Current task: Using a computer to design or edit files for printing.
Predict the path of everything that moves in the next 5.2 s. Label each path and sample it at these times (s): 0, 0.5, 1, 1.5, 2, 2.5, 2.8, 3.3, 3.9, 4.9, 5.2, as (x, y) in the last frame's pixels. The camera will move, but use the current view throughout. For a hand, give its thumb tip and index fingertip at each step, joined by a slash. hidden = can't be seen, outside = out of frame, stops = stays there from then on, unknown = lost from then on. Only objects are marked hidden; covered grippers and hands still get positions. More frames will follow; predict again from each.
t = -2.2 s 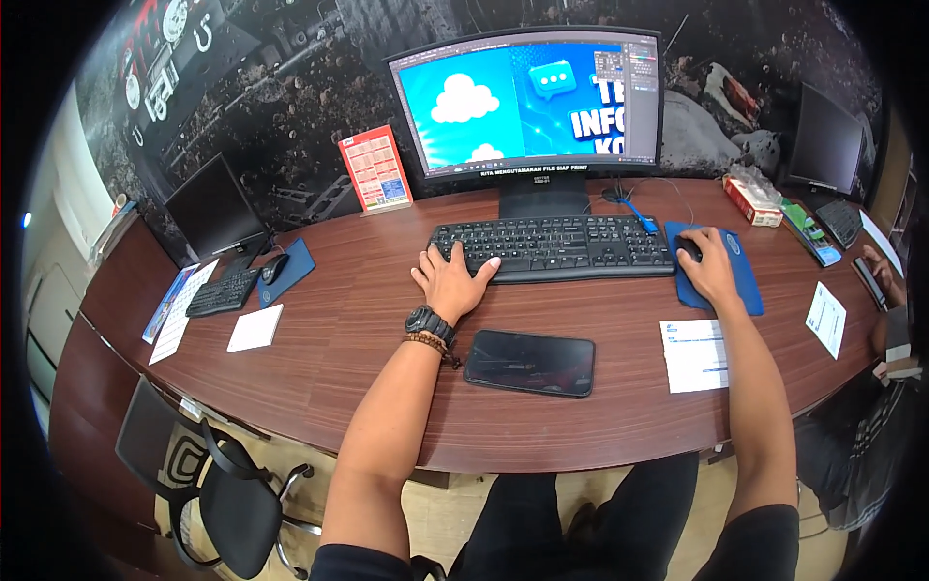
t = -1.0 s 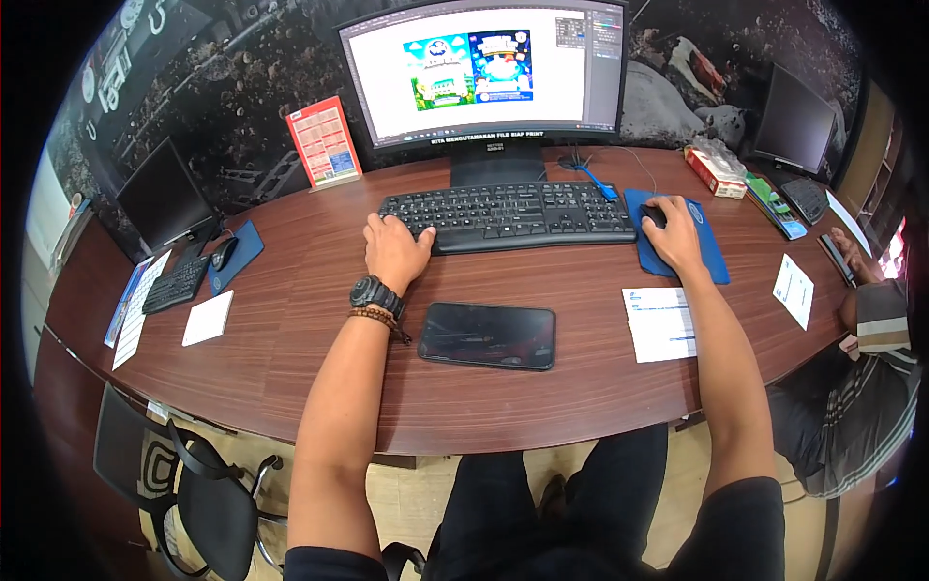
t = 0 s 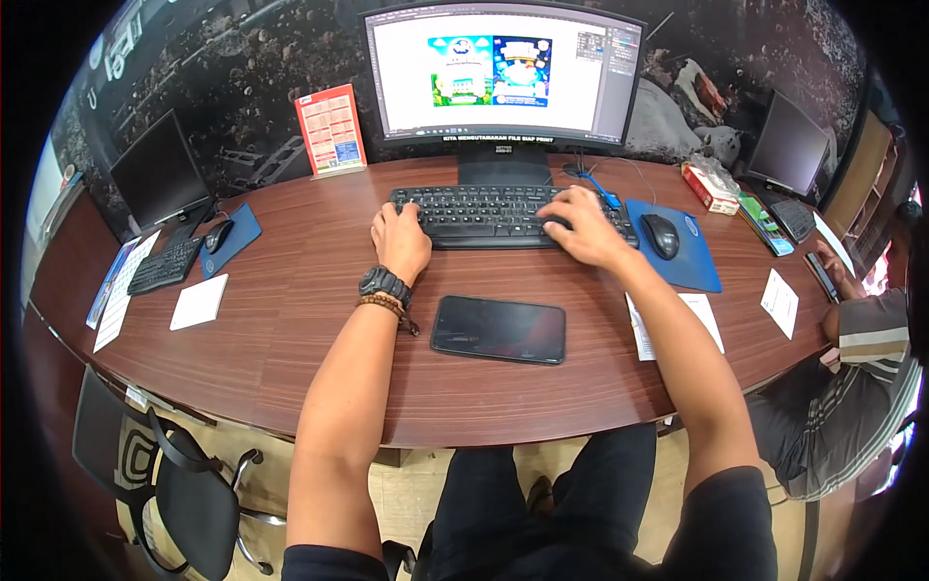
left hand: (412, 228)/(415, 208) (431, 215)/(418, 218) (449, 219)/(406, 201) (454, 229)/(406, 207) (455, 229)/(407, 208) unknown
right hand: (551, 227)/(544, 215) (601, 208)/(600, 202) (648, 228)/(651, 216) stops

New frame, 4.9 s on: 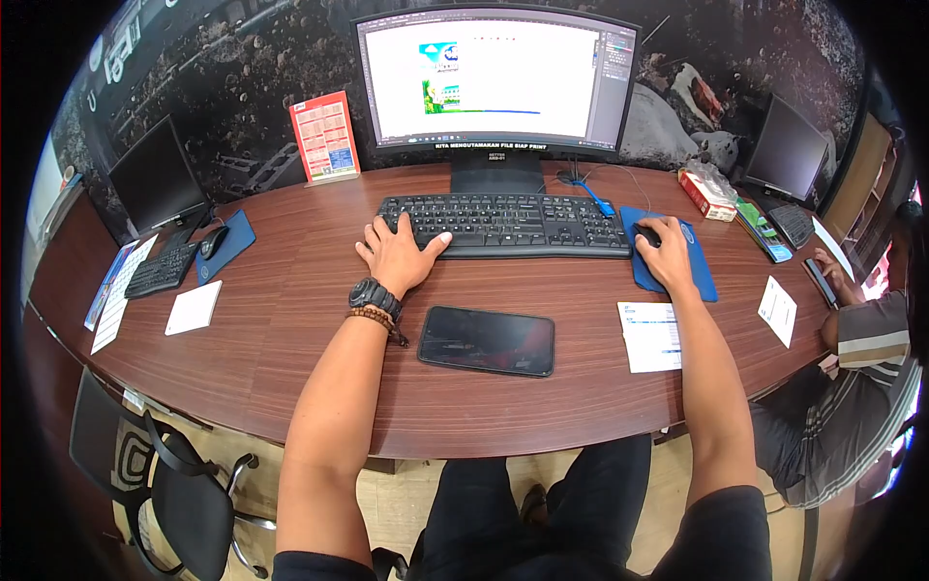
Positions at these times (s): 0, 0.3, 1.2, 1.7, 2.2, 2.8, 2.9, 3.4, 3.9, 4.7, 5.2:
right hand: (642, 239)/(644, 223) (642, 239)/(645, 224) (630, 226)/(623, 210) (632, 226)/(623, 212) (635, 225)/(634, 208) (638, 230)/(652, 212) (637, 231)/(649, 214) (640, 239)/(643, 222) stops

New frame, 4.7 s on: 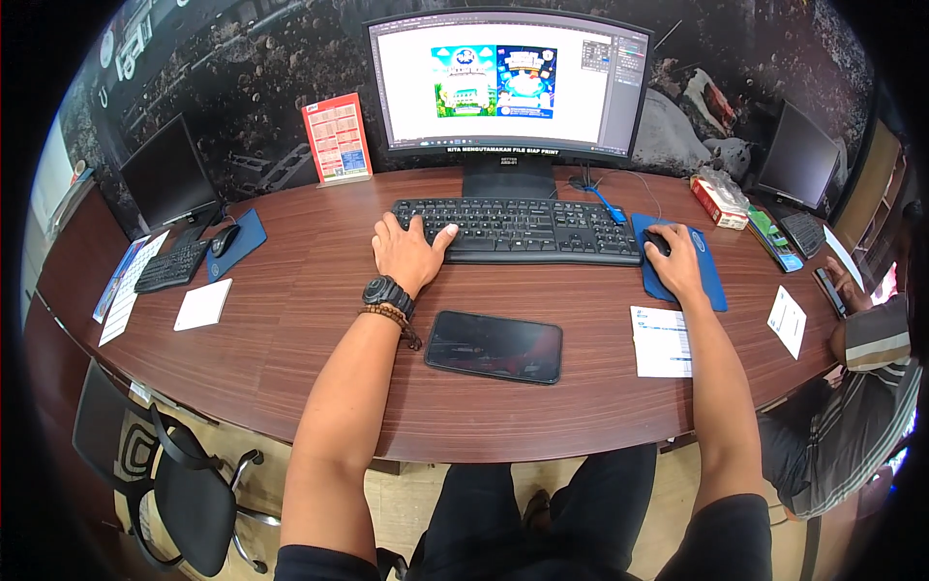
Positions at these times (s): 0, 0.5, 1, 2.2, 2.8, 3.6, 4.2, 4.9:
left hand: (453, 228)/(416, 220) (453, 228)/(414, 219) (453, 228)/(416, 219) (457, 233)/(417, 219) (459, 233)/(417, 216) (428, 233)/(414, 220) (409, 241)/(416, 223) (422, 244)/(436, 226)
right hand: (651, 246)/(654, 229) (649, 245)/(653, 229) (649, 245)/(653, 229) (645, 243)/(650, 227) (652, 245)/(656, 229) (648, 243)/(653, 226) (557, 230)/(553, 215) (623, 224)/(621, 212)

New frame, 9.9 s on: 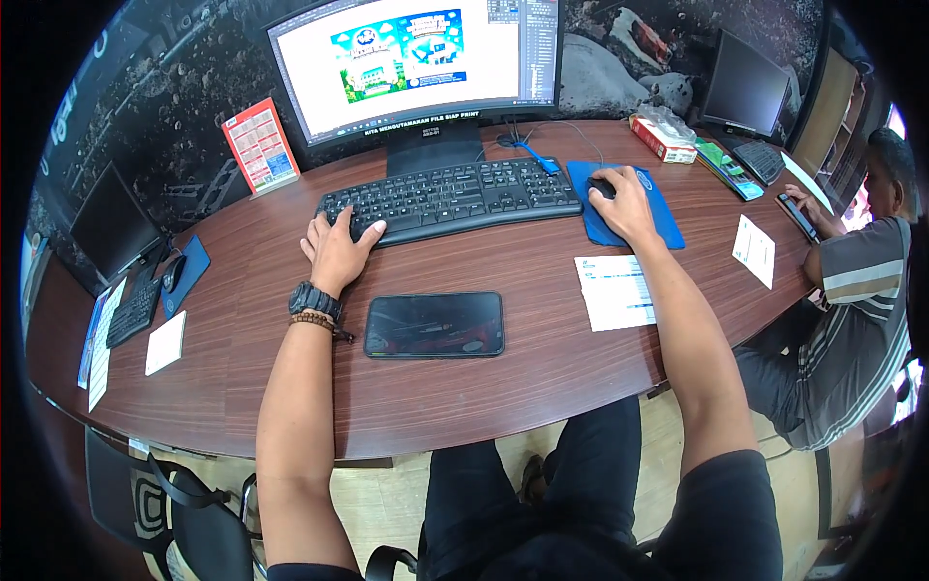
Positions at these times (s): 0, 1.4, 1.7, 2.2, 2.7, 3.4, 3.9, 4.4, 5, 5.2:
left hand: (381, 226)/(346, 210) (382, 230)/(321, 231) (382, 228)/(320, 227) (381, 231)/(319, 219) (382, 229)/(321, 220) (381, 228)/(322, 228) (381, 229)/(321, 230) (384, 230)/(321, 221) stops
right hand: (595, 191)/(599, 175) (596, 193)/(599, 174) (584, 189)/(586, 168) (497, 191)/(498, 179) (596, 188)/(600, 171) (594, 188)/(598, 173) (592, 187)/(596, 173) (494, 191)/(496, 181) (594, 190)/(601, 173) (597, 190)/(601, 173)

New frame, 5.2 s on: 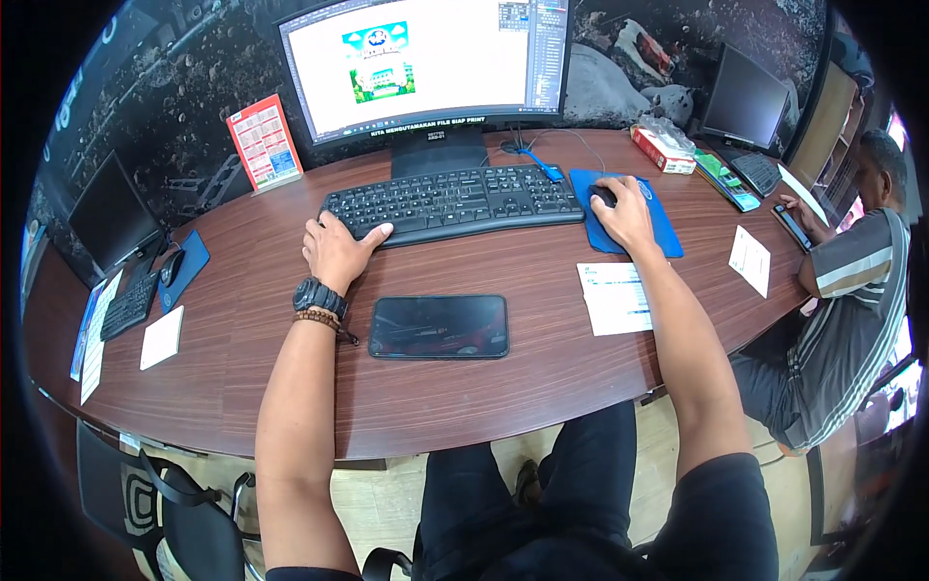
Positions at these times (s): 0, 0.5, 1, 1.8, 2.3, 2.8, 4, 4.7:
left hand: (387, 230)/(326, 219) (388, 231)/(326, 219) (387, 228)/(331, 221) (392, 223)/(348, 218) (391, 227)/(334, 210) stops
right hand: (598, 198)/(602, 182) (599, 199)/(601, 182) (598, 197)/(601, 177) (593, 198)/(594, 182) (592, 200)/(594, 183) (594, 200)/(594, 184) (563, 200)/(556, 189) (575, 197)/(579, 196)

